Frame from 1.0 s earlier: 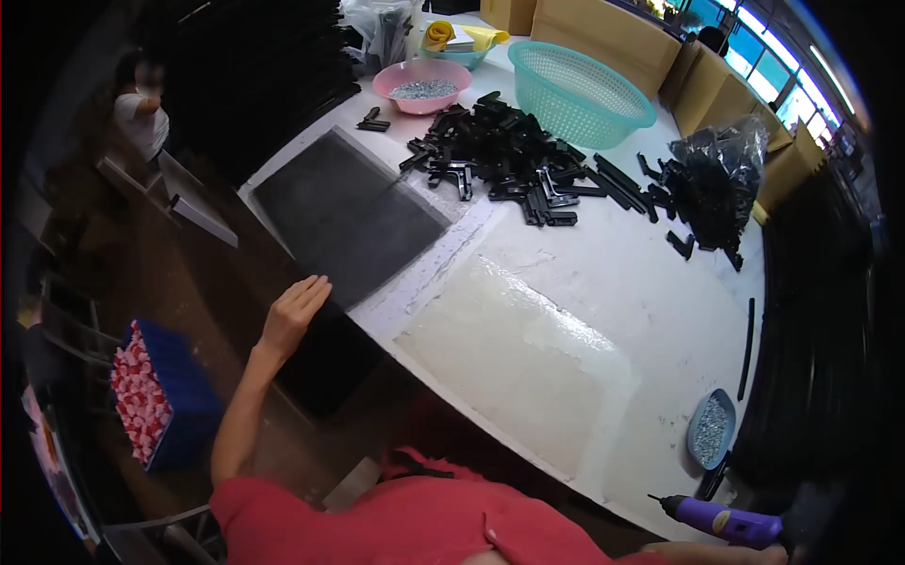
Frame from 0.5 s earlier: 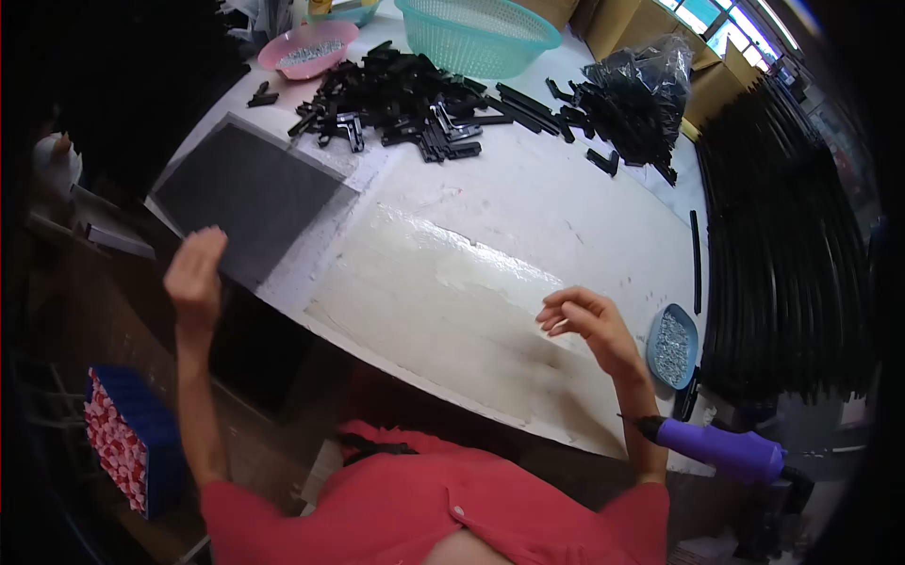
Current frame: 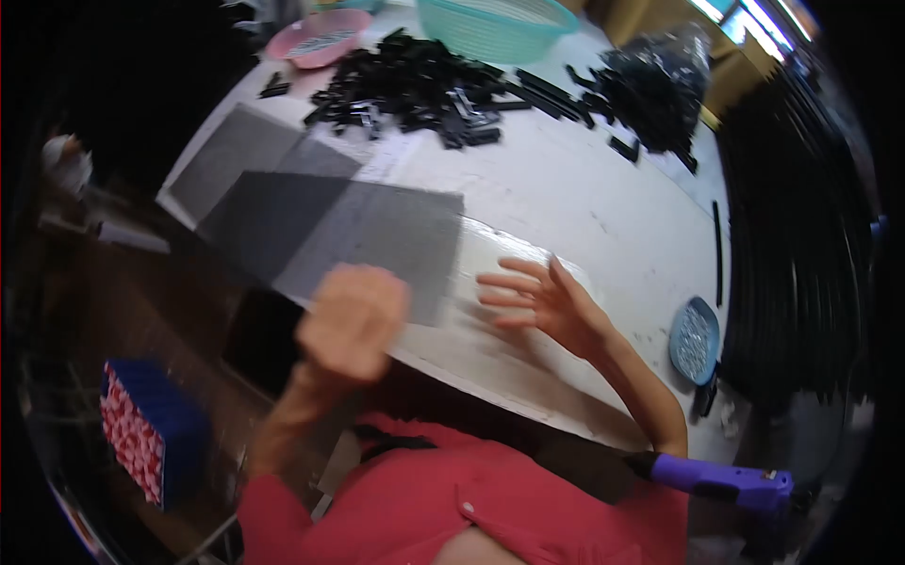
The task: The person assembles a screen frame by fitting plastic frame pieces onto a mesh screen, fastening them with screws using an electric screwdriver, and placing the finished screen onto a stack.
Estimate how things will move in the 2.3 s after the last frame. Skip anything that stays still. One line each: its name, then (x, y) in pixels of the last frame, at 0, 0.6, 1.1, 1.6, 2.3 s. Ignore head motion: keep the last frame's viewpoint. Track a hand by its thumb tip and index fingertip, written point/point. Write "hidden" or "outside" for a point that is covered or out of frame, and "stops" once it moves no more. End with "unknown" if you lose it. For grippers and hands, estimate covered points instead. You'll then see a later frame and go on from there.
gray mesh screen sheet: (337, 243) (555, 259) (583, 242) (575, 236) (566, 223)
black L-shaped plastic corner piece: (625, 150) (625, 150) (625, 150) (626, 151) (436, 299)
left hand: (378, 308)/(387, 284) (517, 333)/(529, 308) (536, 313)/(546, 288) (619, 152)/(622, 146) (398, 304)/(399, 274)
right hand: (542, 261)/(504, 260) (646, 352)/(634, 319) (568, 309)/(558, 271) (546, 313)/(546, 275) (556, 276)/(531, 267)

